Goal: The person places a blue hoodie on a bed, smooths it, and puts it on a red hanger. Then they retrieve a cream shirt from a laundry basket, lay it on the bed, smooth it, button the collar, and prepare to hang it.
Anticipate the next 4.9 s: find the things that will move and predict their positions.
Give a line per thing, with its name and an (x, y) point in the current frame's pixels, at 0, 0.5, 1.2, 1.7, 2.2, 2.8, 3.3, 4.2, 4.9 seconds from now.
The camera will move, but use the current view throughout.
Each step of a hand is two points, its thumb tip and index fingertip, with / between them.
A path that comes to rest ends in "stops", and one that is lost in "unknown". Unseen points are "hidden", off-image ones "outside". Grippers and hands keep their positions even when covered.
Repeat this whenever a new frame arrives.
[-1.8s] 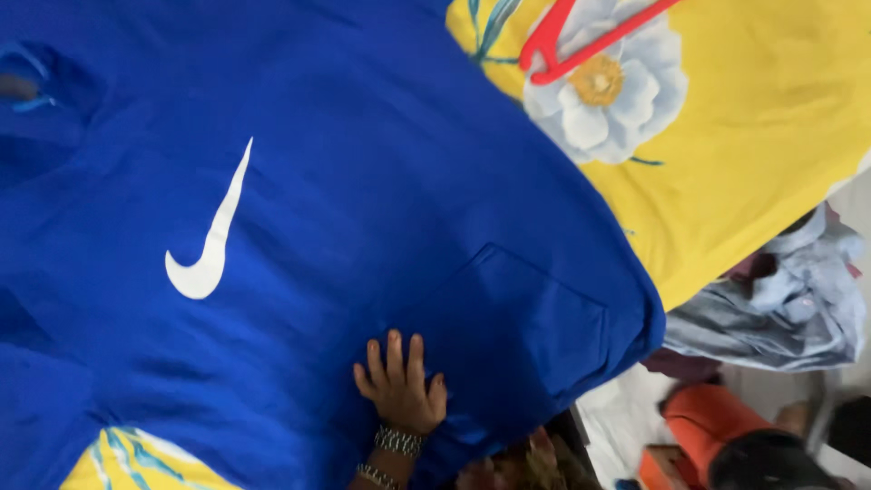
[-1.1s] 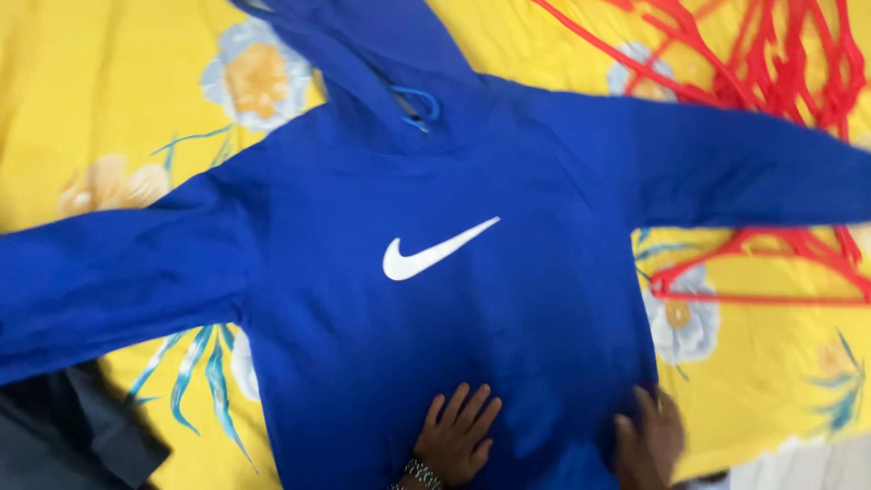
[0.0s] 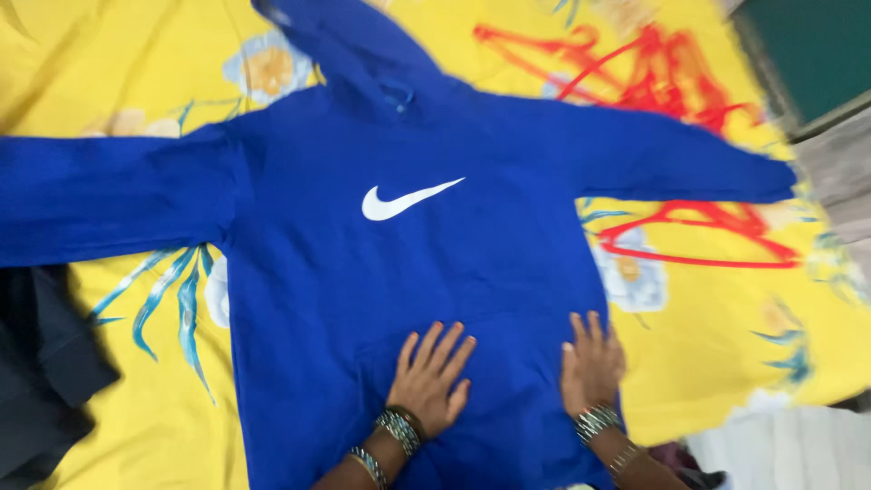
blue hoodie with white swoosh: (415, 265) (415, 265) (441, 284) (414, 361) (437, 372) (429, 403) (416, 408) stops
left hand: (464, 384)/(470, 337) (386, 477)/(372, 429) (288, 463)/(275, 451) outside (249, 467)/(213, 450) outside (396, 387)/(375, 343) (394, 343)/(367, 300) (390, 339)/(368, 297)
right hand: (567, 344)/(577, 313) (596, 414)/(613, 378) (628, 447)/(626, 428) outside (627, 477)/(635, 457) outside (499, 388)/(514, 341) (480, 309)/(500, 270) (666, 367)/(683, 346)

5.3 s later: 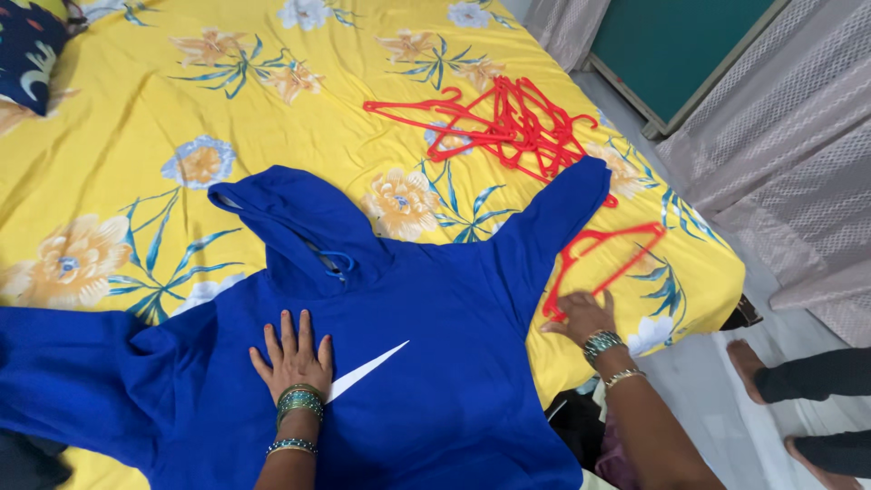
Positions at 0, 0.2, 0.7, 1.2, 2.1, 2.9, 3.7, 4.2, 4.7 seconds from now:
red plastic hanger: (599, 261) (663, 274) (559, 309) (433, 418) (416, 354) (447, 293) (445, 236) (365, 237) (318, 245)
left hand: (326, 339)/(302, 312) (329, 342)/(305, 315) (384, 380)/(413, 368) (304, 422)/(312, 416) (275, 393)/(278, 387) (325, 318)/(330, 315) (303, 262)/(299, 274) (297, 282)/(293, 287) (331, 281)/(322, 276)
right hand: (542, 328)/(558, 302) (597, 301)/(620, 300) (449, 358)/(449, 353) (418, 459)/(391, 411) (550, 355)/(541, 344) (502, 322)/(497, 321) (482, 274)/(483, 271) (408, 260)/(406, 259) (351, 287)/(349, 269)

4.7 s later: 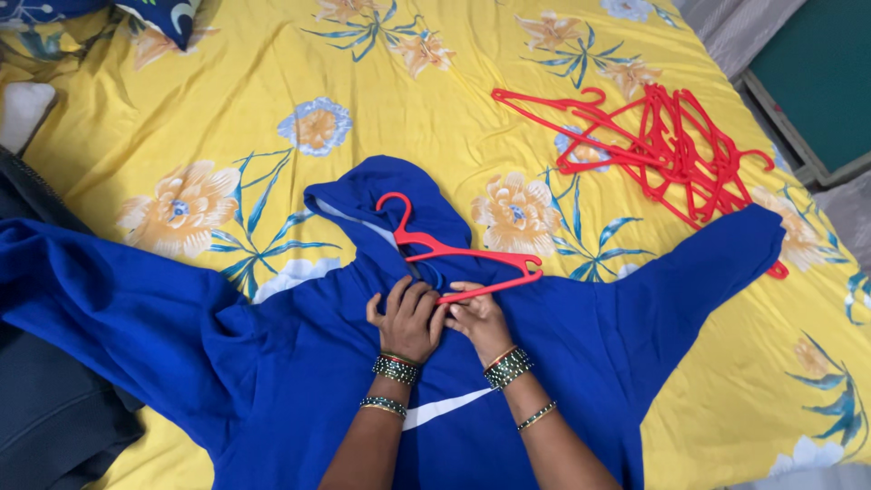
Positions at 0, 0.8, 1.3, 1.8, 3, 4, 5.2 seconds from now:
red plastic hanger: (442, 261) (446, 259) (457, 267) (455, 271) (455, 262) (425, 258) (445, 241)
left hand: (443, 302)/(435, 294) (438, 300)/(430, 296) (438, 307)/(434, 302) (443, 308)/(431, 293) (501, 294)/(485, 293) (450, 284)/(455, 273) (407, 181)/(409, 163)
right hand: (455, 307)/(455, 286) (446, 278)/(457, 263) (491, 270)/(491, 260) (552, 271)/(529, 263) (539, 287)/(537, 271) (504, 273)/(511, 244) (456, 345)/(454, 316)

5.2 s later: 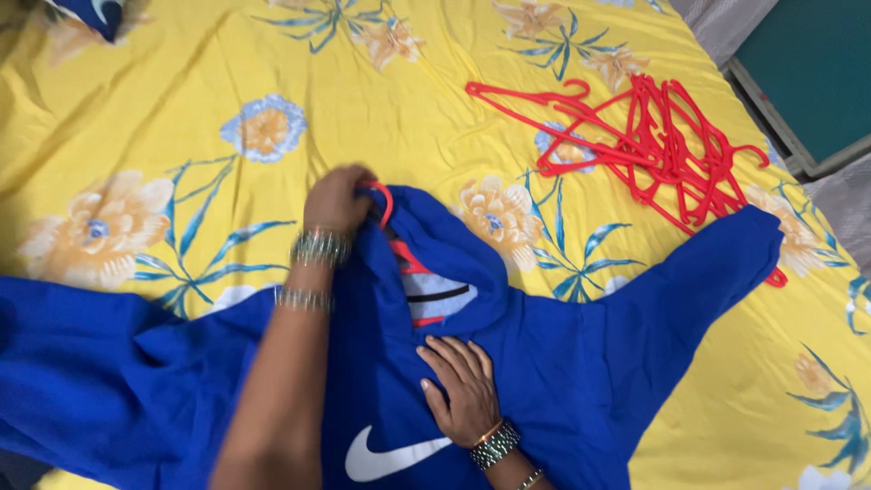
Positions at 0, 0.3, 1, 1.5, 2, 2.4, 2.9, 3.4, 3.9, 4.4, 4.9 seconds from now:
blue hoodie with white swoosh: (401, 415) (401, 415) (401, 415) (401, 415) (401, 415) (401, 415) (401, 415) (401, 415) (401, 415) (401, 415) outside
left hand: (368, 194)/(370, 174) (376, 259)/(330, 225) (362, 269)/(331, 235) (366, 271)/(306, 234) (369, 272)/(337, 236) (367, 270)/(342, 237) (367, 271)/(344, 240) (365, 268)/(354, 238) (371, 262)/(335, 225) (411, 463)/(394, 399) outside
right hand: (425, 381)/(422, 347) (427, 381)/(426, 350) (413, 231)/(413, 216) (388, 195)/(380, 185) (358, 218)/(357, 192) (387, 212)/(399, 203) (417, 237)/(404, 229) (427, 160)/(406, 151) (434, 323)/(451, 289) (445, 412)/(454, 365) outside/(654, 488)

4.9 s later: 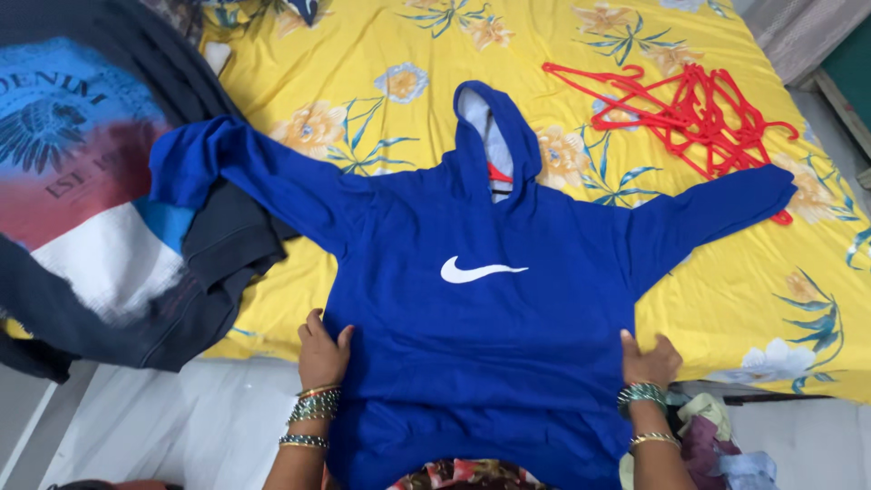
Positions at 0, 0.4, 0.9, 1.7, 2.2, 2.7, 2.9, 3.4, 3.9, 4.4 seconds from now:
blue hoodie with white swoosh: (479, 310) (477, 304) (476, 311) (467, 314) (468, 308) (473, 282) stops
red plastic hanger: (497, 174) (497, 174) (497, 174) (497, 174) (497, 174) (497, 182) (500, 180) (517, 153) (514, 154) (512, 161)
left hand: (352, 330)/(318, 311) (316, 336)/(314, 307) (304, 425)/(312, 410) (439, 294)/(425, 260) (439, 278)/(420, 250) (439, 235)/(431, 207) (438, 231)/(429, 203) (435, 231)/(427, 202) (434, 227)/(428, 201) (351, 203)/(333, 212)
right hand: (617, 327)/(654, 329) (654, 359)/(645, 343) (646, 444)/(630, 437) (680, 248)/(673, 246) (765, 326)/(825, 351) (499, 183)/(496, 167) (499, 190)/(507, 174) (526, 172)/(538, 158) (509, 168)/(520, 153) (521, 175)/(528, 166)

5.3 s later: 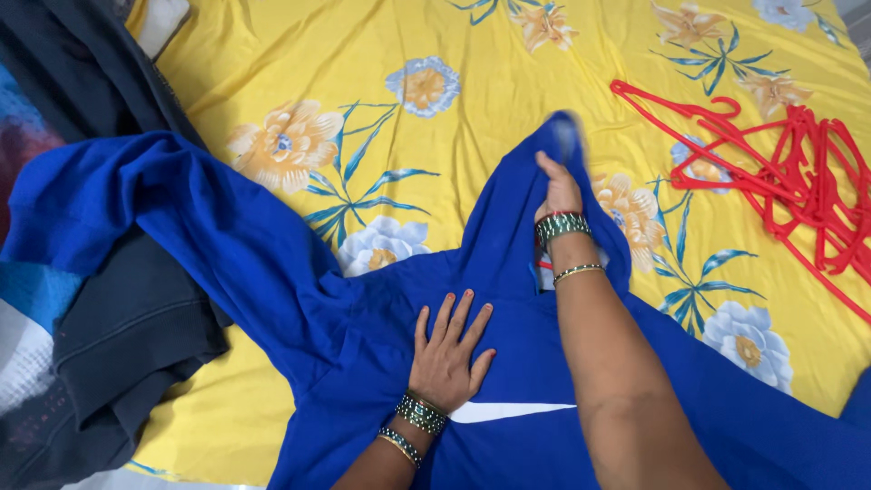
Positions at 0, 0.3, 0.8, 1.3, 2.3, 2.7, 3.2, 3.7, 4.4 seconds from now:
blue hoodie with white swoosh: (497, 402) (496, 402) (493, 411) (495, 413) (495, 413) (501, 447) outside outside outside
red plastic hanger: (544, 265) (544, 265) (544, 265) (555, 235) (533, 278) stops
left hand: (492, 350)/(486, 303) (493, 354)/(487, 308) (490, 356)/(486, 310) (486, 352)/(493, 316) (473, 382)/(467, 335) outside/(272, 478) outside (436, 484)/(424, 414) (316, 324)/(344, 309)
right hand: (540, 152)/(531, 154) (532, 187)/(533, 169) (606, 260)/(608, 242) (573, 262)/(570, 236) (663, 414)/(701, 394) outside outside (536, 439)/(560, 395) (578, 416)/(608, 381)

